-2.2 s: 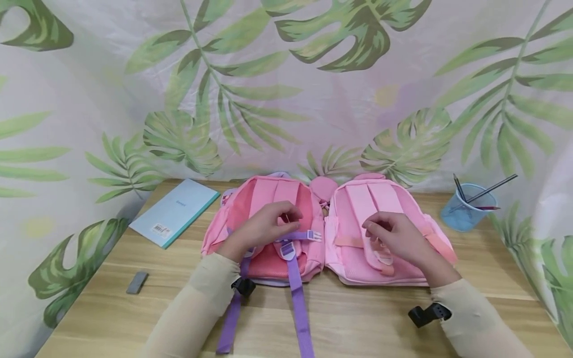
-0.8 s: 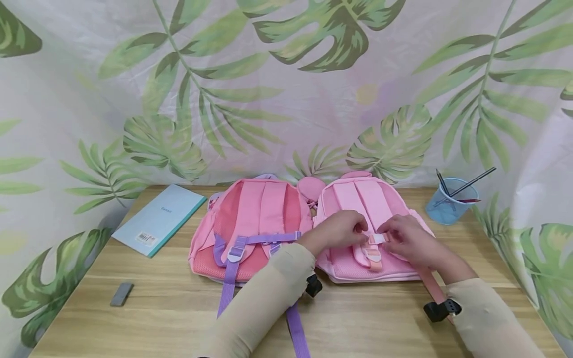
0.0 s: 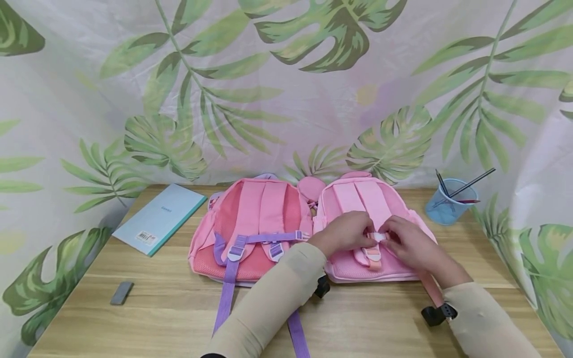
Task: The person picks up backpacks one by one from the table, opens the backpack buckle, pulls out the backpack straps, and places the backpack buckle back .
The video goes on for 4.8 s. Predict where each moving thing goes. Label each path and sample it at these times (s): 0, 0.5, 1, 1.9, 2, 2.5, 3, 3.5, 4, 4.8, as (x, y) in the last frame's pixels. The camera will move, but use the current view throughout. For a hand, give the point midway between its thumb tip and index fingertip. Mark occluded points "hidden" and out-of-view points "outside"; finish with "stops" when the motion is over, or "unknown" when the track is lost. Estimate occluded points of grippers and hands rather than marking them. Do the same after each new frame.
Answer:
pink backpack chest strap with buckle: (378, 237) (377, 235) (375, 233) (375, 234) (375, 234) (373, 229) (375, 225) (377, 222) (375, 219) (375, 218)
left hand: (361, 239) (361, 239) (359, 239) (359, 238) (359, 238) (361, 232) (361, 227) (360, 224) stops
right hand: (370, 237) (371, 233) (371, 231) (382, 235) (381, 234) (371, 233) (367, 234) (371, 228) (373, 219) (366, 220)

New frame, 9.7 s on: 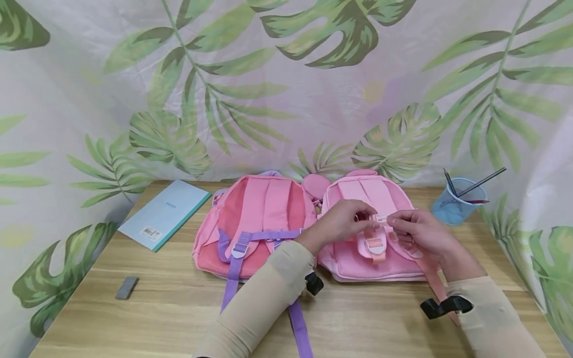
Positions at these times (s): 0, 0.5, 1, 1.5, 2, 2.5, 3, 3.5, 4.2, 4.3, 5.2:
left hand: (366, 222) (366, 222) (366, 222) (365, 226) (365, 227) (364, 231) (365, 234) (365, 235) (373, 217) (373, 218) (369, 214)

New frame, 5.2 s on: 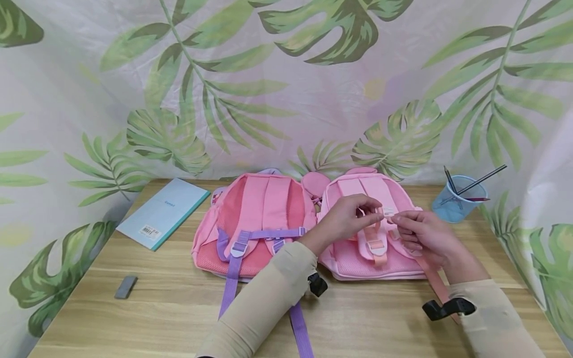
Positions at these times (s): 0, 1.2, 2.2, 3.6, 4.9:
left hand: (369, 212) (369, 213) (371, 220) (367, 224) (376, 213)

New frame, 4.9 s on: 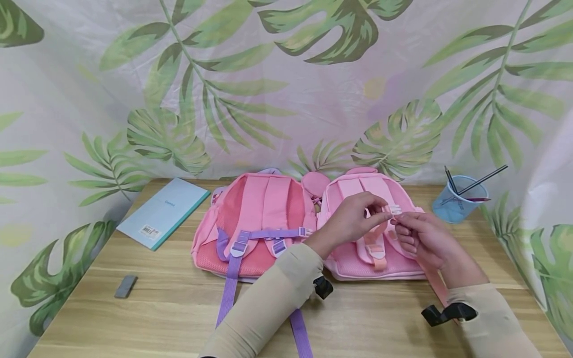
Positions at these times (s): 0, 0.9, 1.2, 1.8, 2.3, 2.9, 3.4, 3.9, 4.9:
pink backpack chest strap with buckle: (388, 217) (388, 218) (387, 217) (389, 217) (392, 217) stops
left hand: (376, 213) (376, 216) (375, 217) (377, 220) (375, 221) (371, 225) (379, 215) (390, 214) (381, 215)
right hand: (381, 217) (381, 216) (380, 216) (381, 216) (384, 215) (397, 212) (397, 210) (393, 214) (391, 213)

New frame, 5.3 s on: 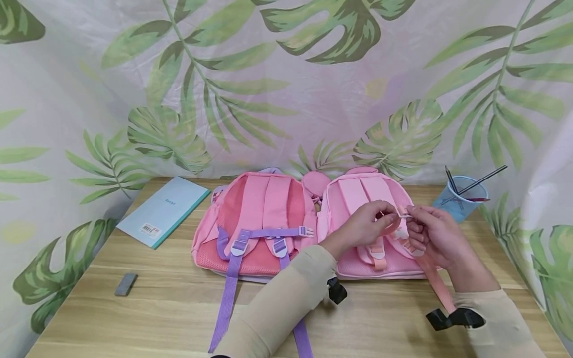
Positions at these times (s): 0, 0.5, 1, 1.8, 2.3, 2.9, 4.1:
pink backpack chest strap with buckle: (397, 220) (398, 219) (398, 220) (407, 224) (409, 232) (408, 235) (407, 236)
left hand: (384, 217) (380, 220) (382, 218) (371, 234) stops
right hand: (394, 213) (402, 212) (405, 212) (422, 215) (423, 225) (421, 230) (422, 234)

